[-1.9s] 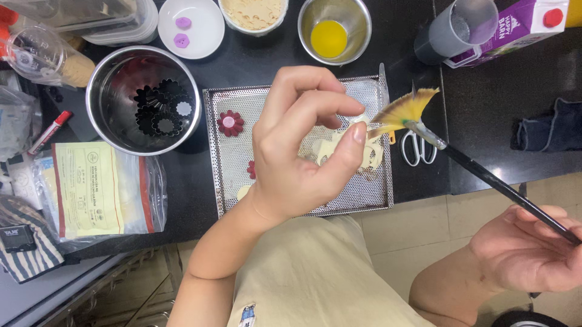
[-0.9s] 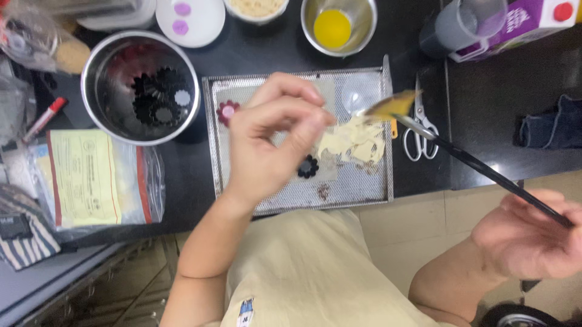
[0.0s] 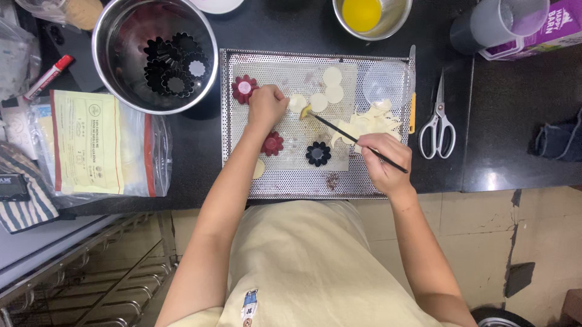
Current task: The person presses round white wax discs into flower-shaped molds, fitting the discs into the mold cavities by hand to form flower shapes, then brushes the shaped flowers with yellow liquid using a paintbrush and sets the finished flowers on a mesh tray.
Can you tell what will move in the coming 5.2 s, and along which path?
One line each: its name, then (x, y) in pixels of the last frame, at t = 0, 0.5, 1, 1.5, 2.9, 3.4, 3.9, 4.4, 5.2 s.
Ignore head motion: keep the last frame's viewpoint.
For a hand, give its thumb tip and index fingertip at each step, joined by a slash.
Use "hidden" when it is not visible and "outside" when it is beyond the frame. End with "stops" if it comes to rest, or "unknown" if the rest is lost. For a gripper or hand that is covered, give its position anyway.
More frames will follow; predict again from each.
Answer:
black-handled fan brush: (354, 140) (350, 130) (401, 118) (360, 113) (409, 46) (388, 43) stops
round white disc: (296, 103) (297, 103) (298, 104) (295, 106) (296, 105) (291, 107) (275, 144) (276, 140) (277, 140)
red flower mold with black interior: (317, 153) (317, 153) (317, 153) (317, 153) (317, 153) (317, 153) (330, 144) (332, 160) (324, 159)
left hand: (290, 95)/(284, 97) (290, 96)/(284, 96) (293, 99)/(289, 98) (286, 101)/(279, 98) (290, 98)/(288, 98) (292, 100)/(290, 94) (269, 140)/(266, 134) (272, 131)/(270, 127) (281, 139)/(273, 131)
right hand: (363, 145)/(360, 141) (359, 142)/(356, 135) (431, 127)/(423, 125) (380, 109)/(375, 110) (424, 47)/(420, 36) (330, 143)/(338, 121) (320, 150)/(323, 130) (340, 138)/(323, 144) (335, 137)/(311, 146)

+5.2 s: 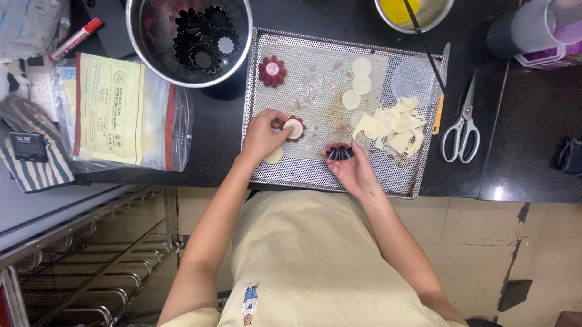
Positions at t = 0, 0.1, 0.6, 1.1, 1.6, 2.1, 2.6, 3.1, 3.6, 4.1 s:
red fluted flower mold: (294, 128) (294, 128) (294, 128) (294, 128) (294, 128) (294, 128) (290, 130) (310, 144) (320, 200) (317, 197)
red flower mold with black interior: (340, 153) (337, 152) (330, 149) (327, 144) (302, 130) (299, 129) (297, 130) (315, 148) (325, 204) (321, 200)
left hand: (296, 129)/(289, 120) (296, 129)/(289, 121) (298, 129)/(290, 120) (290, 120)/(290, 112) (286, 109)/(288, 108) (287, 110)/(290, 108) (307, 141)/(293, 119) (312, 162)/(315, 134) (315, 222)/(314, 196) (311, 217)/(306, 196)
right hand: (351, 132)/(326, 139) (351, 134)/(325, 140) (340, 139)/(322, 137) (334, 135)/(320, 130) (299, 144)/(306, 114) (293, 140)/(300, 112) (294, 142)/(295, 117) (311, 165)/(317, 150) (328, 217)/(340, 200) (323, 213)/(331, 198)

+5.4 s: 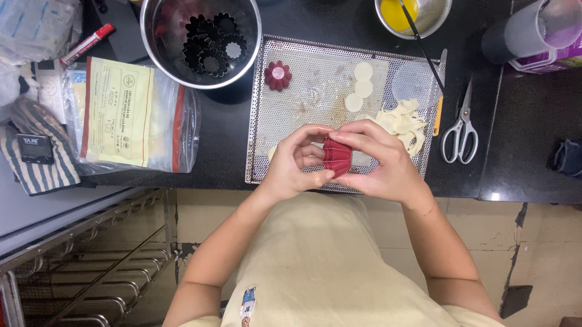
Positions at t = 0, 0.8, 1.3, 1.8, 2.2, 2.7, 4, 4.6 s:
black-handled fan brush: (421, 44) (421, 44) (421, 44) (421, 44) (421, 44) (421, 44) (458, 44) (460, 99)
round white disc: hidden (337, 157) (324, 170) hidden hidden hidden hidden hidden
red fluted flower mold: (331, 156) (324, 157) (315, 166) (332, 170) (327, 171) (303, 117) (305, 66) (305, 66)
red flower mold with black interior: (339, 156) (353, 159) (366, 170) (340, 171) (333, 172) (303, 116) (305, 65) (305, 65)
black fluted flower mold: hidden hidden hidden hidden hidden hidden (216, 67) (284, 116)
left hand: (333, 175)/(331, 131) (317, 169)/(328, 131) (291, 178)/(330, 139) (326, 198)/(331, 142) (319, 189)/(328, 148) (297, 113)/(303, 110) (236, 57)/(229, 52) (275, 101)/(271, 103)
right hand: (334, 180)/(332, 137) (343, 186)/(342, 135) (349, 198)/(359, 142) (338, 191)/(338, 151) (328, 197)/(330, 153) (297, 130)/(293, 106) (475, 47)/(471, 45) (497, 115)/(488, 113)

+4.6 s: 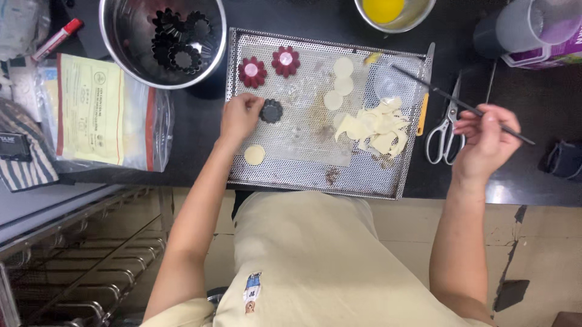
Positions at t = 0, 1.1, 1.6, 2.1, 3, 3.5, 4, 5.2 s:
black-handled fan brush: (449, 97) (384, 140) (375, 152) (390, 147) (398, 136) (377, 147) (371, 145) (420, 32)
round white disc: (333, 100) (301, 133) (300, 132) (301, 132) (301, 130) (300, 132) (300, 132) (282, 116)
left hand: (262, 95)/(258, 96) (298, 126)/(290, 124) (294, 124)/(289, 123) (296, 127)/(293, 121) (295, 135)/(298, 128) (296, 125)/(289, 124) (296, 125)/(291, 123) (291, 111)/(288, 87)
right hand: (492, 113)/(483, 110) (415, 145)/(408, 142) (398, 156)/(391, 154) (419, 153)/(411, 149) (433, 143)/(424, 139) (396, 149)/(391, 146) (392, 148)/(386, 145) (288, 111)/(283, 105)

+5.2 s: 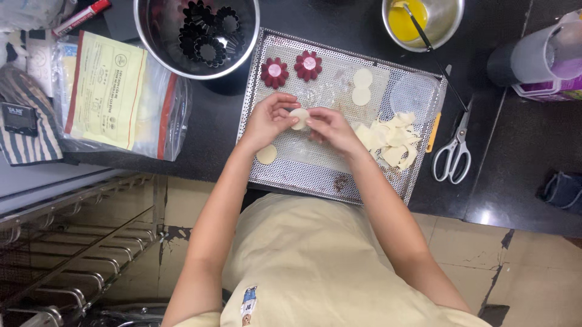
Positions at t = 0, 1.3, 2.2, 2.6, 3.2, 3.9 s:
round white disc: (299, 118) (292, 115) (285, 117) (286, 117) (296, 122) (307, 131)
black fluted flower mold: (285, 111) (285, 111) (285, 111) (283, 114) (292, 115) (303, 124)
left hand: (301, 116)/(301, 92) (295, 109)/(288, 108) (283, 105)/(277, 105) (293, 118)/(278, 106) (300, 126)/(298, 114) (305, 130)/(310, 117)
right hand: (299, 115)/(294, 108) (289, 105)/(290, 98) (281, 103)/(283, 102) (278, 126)/(287, 96) (306, 125)/(303, 100) (316, 130)/(318, 108)

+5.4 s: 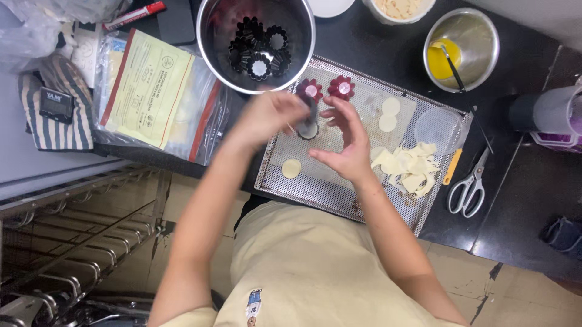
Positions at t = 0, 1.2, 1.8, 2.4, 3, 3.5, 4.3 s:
black-handled fan brush: (467, 95) (467, 95) (467, 95) (467, 95) (463, 92) (507, 139) (448, 166)
black fluted flower mold: (307, 130) (315, 130) (324, 155) (324, 176) (298, 126) (284, 126) (284, 126)
black fluted flower mold: (307, 109) (315, 128) (324, 158) (324, 179) (298, 125) (284, 125) (284, 125)
round white disc: (391, 107) (391, 107) (391, 107) (391, 107) (391, 107) (391, 107) (369, 121)
left hand: (306, 112)/(307, 113) (294, 158)/(296, 153) (326, 171)/(324, 156) (326, 188)/(324, 175) (308, 123)/(304, 108) (377, 95)/(378, 81) (356, 118)/(360, 113)
right hand: (312, 155)/(332, 107) (308, 140)/(313, 113) (324, 170)/(332, 156) (321, 190)/(329, 183) (480, 99)/(502, 95) (514, 143)/(509, 139) (469, 183)/(461, 177)

